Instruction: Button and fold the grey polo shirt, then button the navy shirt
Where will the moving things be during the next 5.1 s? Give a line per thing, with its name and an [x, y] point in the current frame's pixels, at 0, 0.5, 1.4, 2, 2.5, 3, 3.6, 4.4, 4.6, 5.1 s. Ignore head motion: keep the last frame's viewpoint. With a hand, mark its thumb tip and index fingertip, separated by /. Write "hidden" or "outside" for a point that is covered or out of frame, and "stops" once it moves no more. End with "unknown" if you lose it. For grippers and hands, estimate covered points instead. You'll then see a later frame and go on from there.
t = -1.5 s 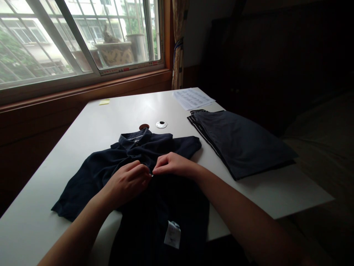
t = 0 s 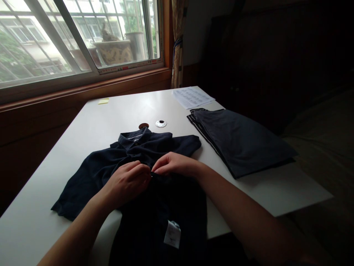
left hand: [148, 178]/[150, 180] [149, 178]/[150, 181] [149, 179]/[149, 180] [148, 180]/[148, 181] [148, 180]/[148, 182] [147, 180]/[148, 182] [146, 179]/[151, 178] [145, 178]/[149, 177] [144, 175]/[147, 174] [141, 173]/[144, 175]
right hand: [156, 175]/[152, 174] [154, 178]/[150, 175] [155, 180]/[150, 176] [154, 180]/[151, 176] [154, 181]/[151, 176] [154, 181]/[151, 176] [155, 179]/[150, 176] [153, 172]/[151, 172] [153, 169]/[152, 169] [154, 164]/[153, 167]

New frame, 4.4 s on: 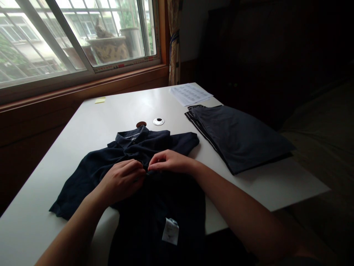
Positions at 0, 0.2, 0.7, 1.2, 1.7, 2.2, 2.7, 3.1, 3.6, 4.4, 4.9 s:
navy button-up shirt: [145, 188] [145, 188] [145, 187] [144, 184] stops
left hand: [143, 177]/[146, 175] [141, 173]/[145, 172] [139, 172]/[141, 174] [132, 162]/[134, 162] [130, 157]/[130, 159] [131, 158]/[131, 159] [131, 158]/[131, 159] [131, 158]/[132, 158] [132, 159]/[133, 157] [137, 185]/[141, 185] [138, 188]/[141, 187]
right hand: [150, 170]/[149, 170] [150, 167]/[149, 167] [151, 162]/[151, 165] [152, 155]/[151, 159] [155, 154]/[152, 152] [157, 152]/[152, 151] [155, 156]/[152, 154] [154, 163]/[151, 155] [159, 159]/[153, 153] [160, 155]/[155, 151] [160, 154]/[156, 151]

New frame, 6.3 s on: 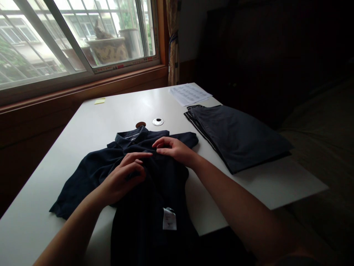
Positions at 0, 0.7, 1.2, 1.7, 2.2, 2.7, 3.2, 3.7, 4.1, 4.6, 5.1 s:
right hand: [158, 151]/[153, 147] [160, 154]/[157, 151] [160, 156]/[157, 154] [159, 155]/[157, 154] [160, 155]/[157, 154] [159, 153]/[158, 157] [156, 165]/[165, 168] [155, 170]/[168, 168] [155, 169]/[166, 171] [156, 170]/[162, 172] [158, 169]/[160, 172]

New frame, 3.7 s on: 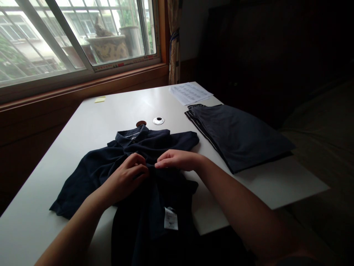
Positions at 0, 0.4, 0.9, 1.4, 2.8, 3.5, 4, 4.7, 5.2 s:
right hand: [156, 169]/[168, 167] [156, 168]/[166, 170] [156, 169]/[163, 172] [159, 169]/[161, 171] [155, 161]/[155, 161] [155, 173]/[156, 172] [152, 171]/[152, 169] [152, 175]/[150, 173] [152, 168]/[152, 169]

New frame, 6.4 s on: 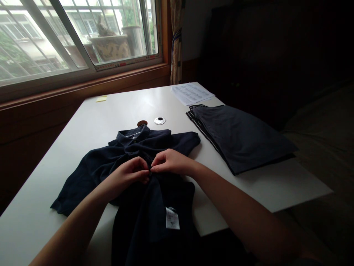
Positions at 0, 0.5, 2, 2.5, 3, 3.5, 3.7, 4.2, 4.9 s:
right hand: [153, 171]/[151, 170] [154, 170]/[152, 171] [155, 170]/[153, 170] [155, 168]/[154, 168] [158, 164]/[156, 164] [157, 166]/[153, 166] [156, 166]/[153, 166] [155, 165]/[153, 165] [154, 162]/[153, 166]

